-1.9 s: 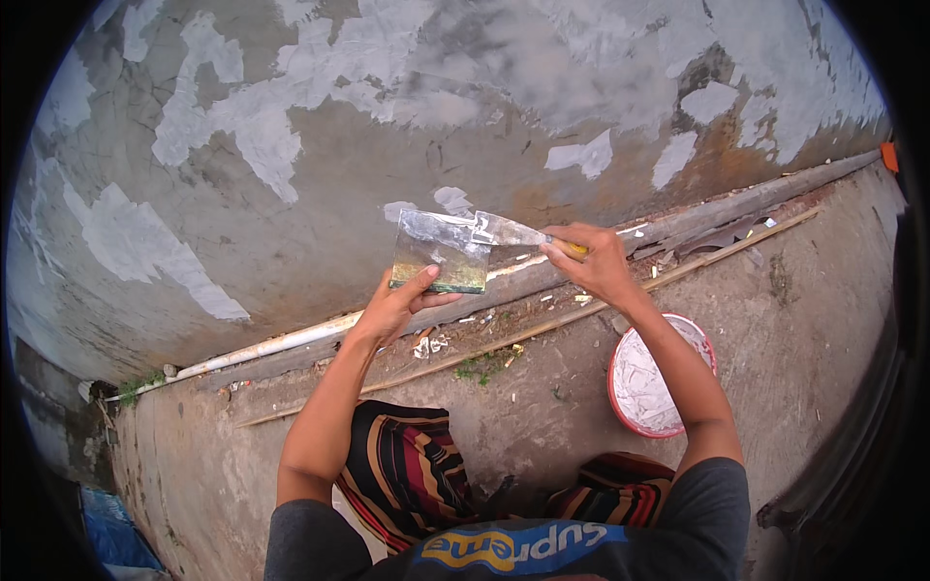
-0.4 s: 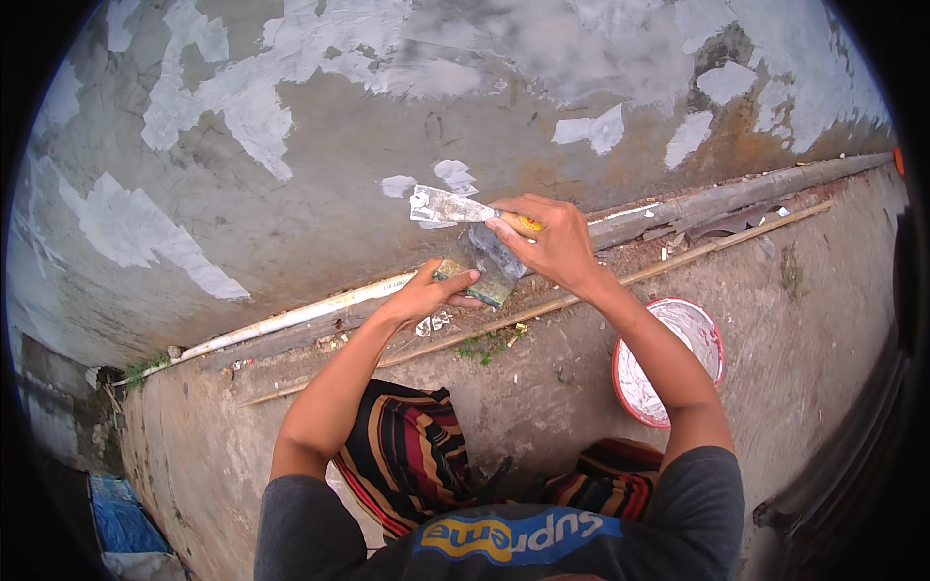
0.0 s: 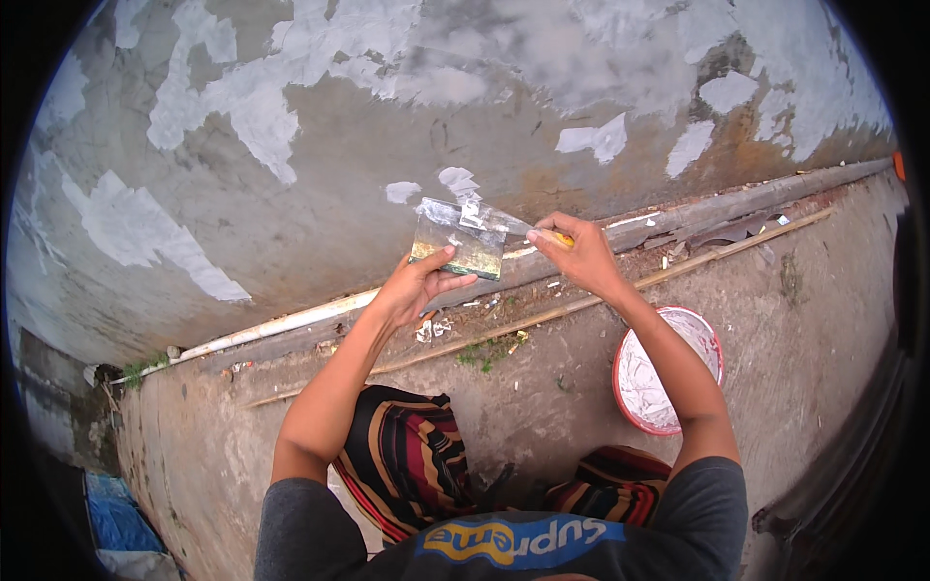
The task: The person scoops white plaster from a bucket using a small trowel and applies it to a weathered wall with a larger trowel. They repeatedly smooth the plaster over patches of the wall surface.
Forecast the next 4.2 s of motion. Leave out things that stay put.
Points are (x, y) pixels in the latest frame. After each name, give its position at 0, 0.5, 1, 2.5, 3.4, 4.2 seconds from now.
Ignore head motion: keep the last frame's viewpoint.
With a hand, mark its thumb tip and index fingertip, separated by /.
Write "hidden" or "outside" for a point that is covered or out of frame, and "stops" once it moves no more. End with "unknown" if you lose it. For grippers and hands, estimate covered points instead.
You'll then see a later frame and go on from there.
small putty knife with yellow handle: (516, 227) (533, 208) (517, 243) (508, 237) (514, 225) (532, 224)
wide metal scraper with green grip: (458, 241) (480, 250) (447, 245) (468, 255) (473, 252) (462, 246)
left hand: (452, 244)/(460, 240) (452, 243)/(465, 237) (421, 233)/(435, 228) (445, 241)/(459, 237) (446, 235)/(470, 230) (436, 234)/(455, 228)
right hand: (534, 235)/(541, 235) (548, 204)/(544, 247) (547, 247)/(552, 275) (526, 235)/(532, 267) (533, 250)/(522, 217) (542, 256)/(525, 237)

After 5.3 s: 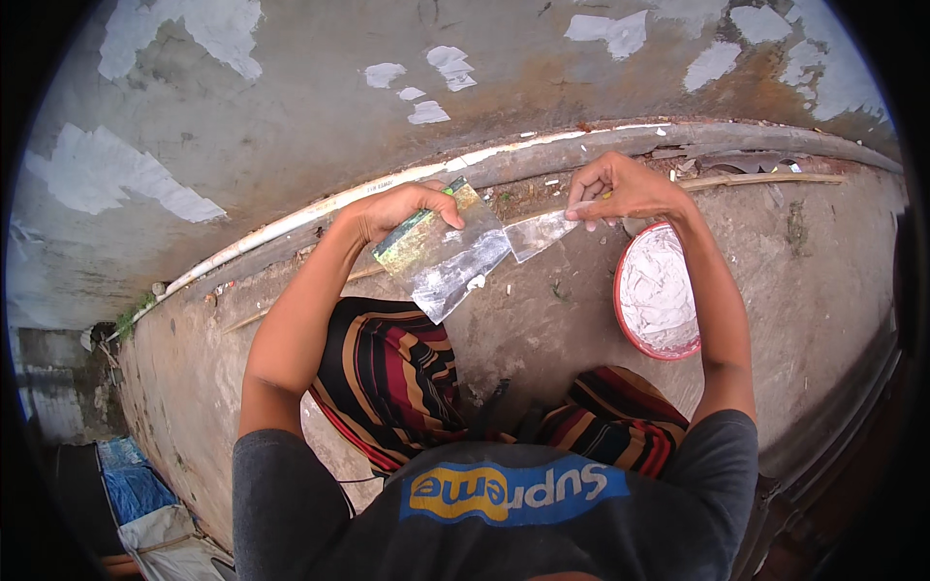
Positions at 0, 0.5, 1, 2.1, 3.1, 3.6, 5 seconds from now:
small putty knife with yellow handle: (559, 224) (543, 245) (695, 138) (713, 315) (684, 284) (673, 275) (698, 280)
wide metal scraper with green grip: (443, 250) (460, 244) (418, 228) (472, 267) (590, 275) (608, 269) (535, 240)
left hand: (458, 222)/(452, 220) (481, 213)/(478, 220) (426, 205)/(408, 221) (474, 258)/(464, 253) (591, 254)/(606, 263) (610, 246)/(628, 252) (542, 220)/(544, 233)
right hand: (568, 216)/(576, 217) (552, 238)/(561, 239) (673, 164)/(680, 133) (719, 322)/(722, 322) (681, 290)/(695, 287) (672, 287)/(678, 281) (714, 281)/(704, 283)

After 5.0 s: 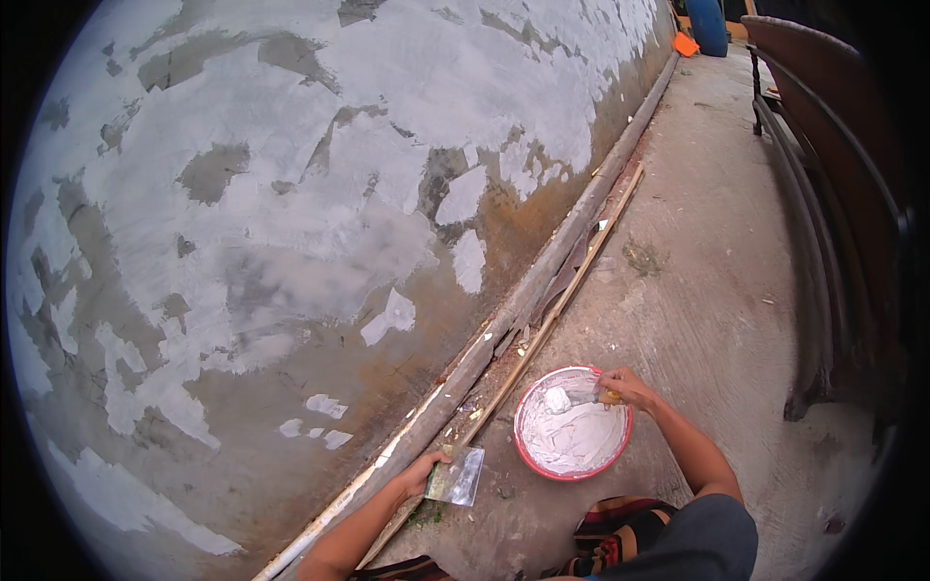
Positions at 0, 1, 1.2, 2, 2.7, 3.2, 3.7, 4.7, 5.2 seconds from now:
small putty knife with yellow handle: (587, 395) (576, 389) (577, 388) (575, 376) (564, 366) outside outside outside outside
wide metal scraper with green grip: (455, 475) (419, 489) (419, 484) (415, 492) (466, 495) hidden hidden hidden hidden
left hand: (447, 460)/(458, 466) (413, 484)/(415, 469) (413, 480)/(416, 461) (405, 498)/(417, 489) (459, 501)/(472, 493) (402, 450)/(417, 438) (383, 270)/(400, 271) (304, 351)/(329, 348) (289, 474)/(315, 467)
right hand: (597, 383)/(595, 391) (589, 378)/(583, 385) (589, 379)/(582, 386) (585, 362)/(582, 372) (574, 363)/(566, 364) outside outside outside outside

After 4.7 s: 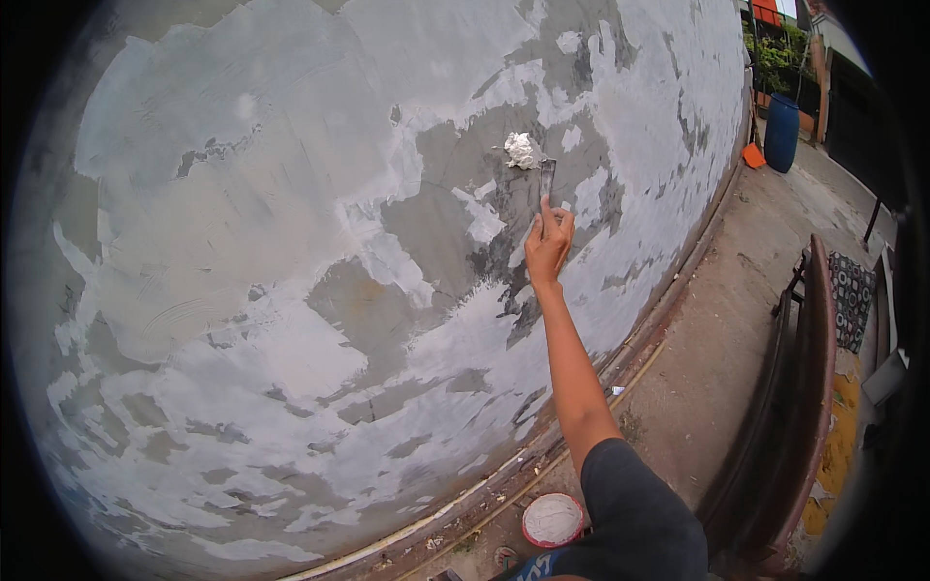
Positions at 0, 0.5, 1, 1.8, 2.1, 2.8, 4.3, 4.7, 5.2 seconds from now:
small putty knife with yellow handle: (546, 193) (520, 213) (546, 386) (478, 478) (484, 503) (452, 553) (445, 561) (440, 550) (445, 558)
wide metal scraper with green grip: hidden hidden (509, 486) (490, 441) (548, 387) (542, 170) (522, 152) (509, 182) (512, 114)
left hand: (472, 534)/(477, 528) (460, 567)/(465, 561) (501, 492)/(509, 482) (473, 465)/(486, 440) (473, 488)/(495, 467) (441, 541)/(459, 531) (436, 552)/(455, 543) (434, 539)/(451, 532) (439, 547)/(457, 539)
right hand: (538, 219)/(545, 194) (501, 239)/(514, 214) (564, 394)/(552, 386) (520, 446)/(497, 438) (561, 379)/(554, 374) (561, 190)/(545, 159) (519, 170)/(522, 150) (523, 191)/(521, 173) (512, 143)/(518, 112)

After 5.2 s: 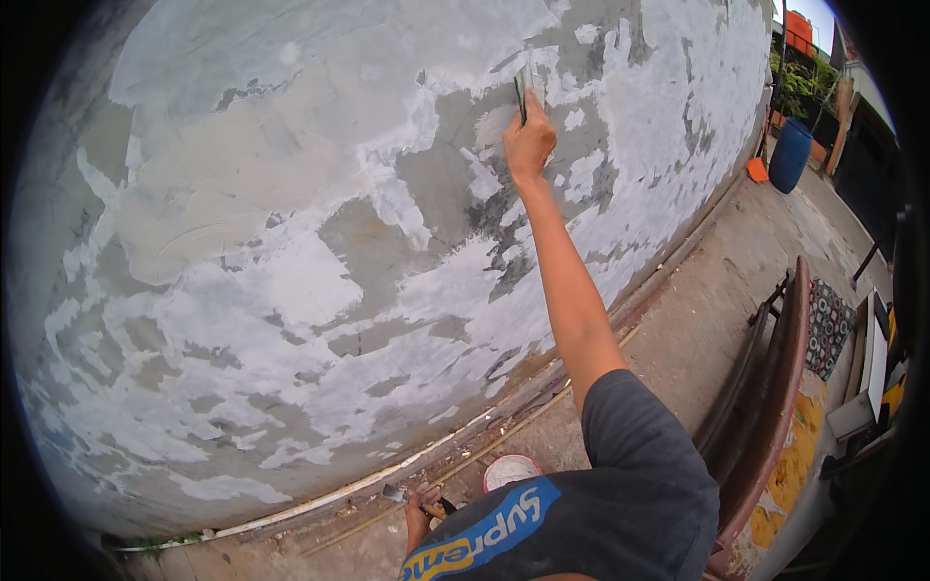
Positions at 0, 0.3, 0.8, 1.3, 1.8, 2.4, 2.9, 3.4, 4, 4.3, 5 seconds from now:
wide metal scraper with green grip: (523, 90) (509, 137) (543, 97) (544, 119) (502, 138) (511, 121) (545, 125) (573, 127) (525, 164) (559, 92) (518, 114)
right hand: (520, 116)/(529, 89) (529, 147)/(523, 124) (543, 111)/(546, 103) (540, 136)/(539, 113) (517, 152)/(512, 130) (519, 132)/(519, 115) (546, 142)/(549, 121) (572, 140)/(575, 129) (535, 178)/(532, 160) (560, 107)/(562, 89) (521, 135)/(520, 110)

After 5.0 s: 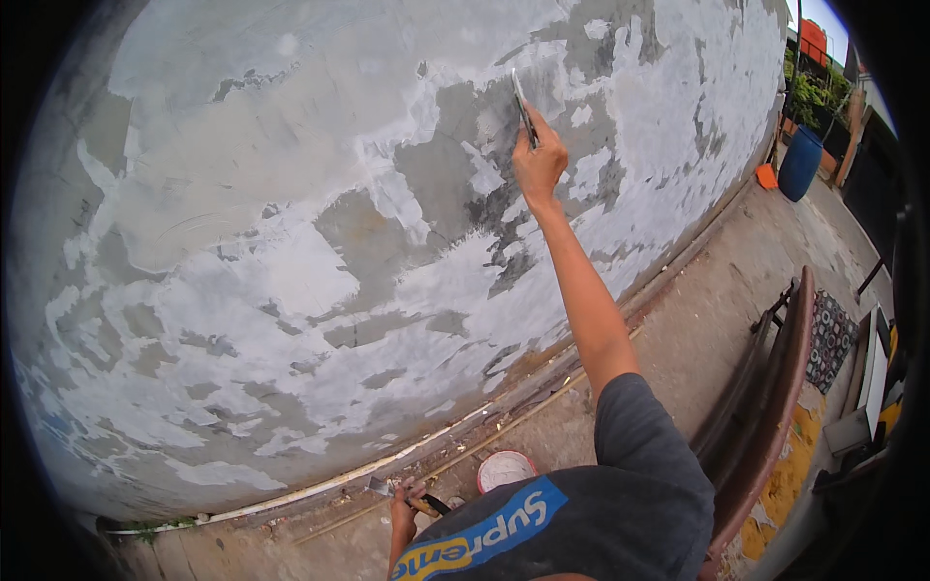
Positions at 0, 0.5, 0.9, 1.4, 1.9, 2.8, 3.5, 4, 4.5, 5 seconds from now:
small putty knife with yellow handle: (403, 495) (401, 492) (397, 503) (397, 502) (402, 484) (405, 494) (398, 497) (395, 493) (391, 504) (386, 506)
wide metal scraper with green grip: (525, 109) (587, 117) (523, 126) (555, 93) (466, 136) (527, 147) (509, 117) (492, 123) (461, 151) (428, 226)
left hand: (394, 484)/(412, 480) (395, 482)/(412, 477) (389, 494)/(405, 489) (389, 491)/(406, 485) (397, 470)/(415, 468) (399, 483)/(417, 479) (391, 487)/(409, 482) (389, 483)/(407, 479) (383, 492)/(399, 488) (380, 495)/(396, 491)
right hand: (527, 131)/(527, 105) (582, 131)/(586, 127) (525, 142)/(531, 133) (553, 107)/(556, 98) (465, 173)/(462, 135) (524, 168)/(534, 158) (514, 139)/(517, 122) (502, 150)/(500, 131) (479, 182)/(472, 155) (461, 241)/(448, 217)

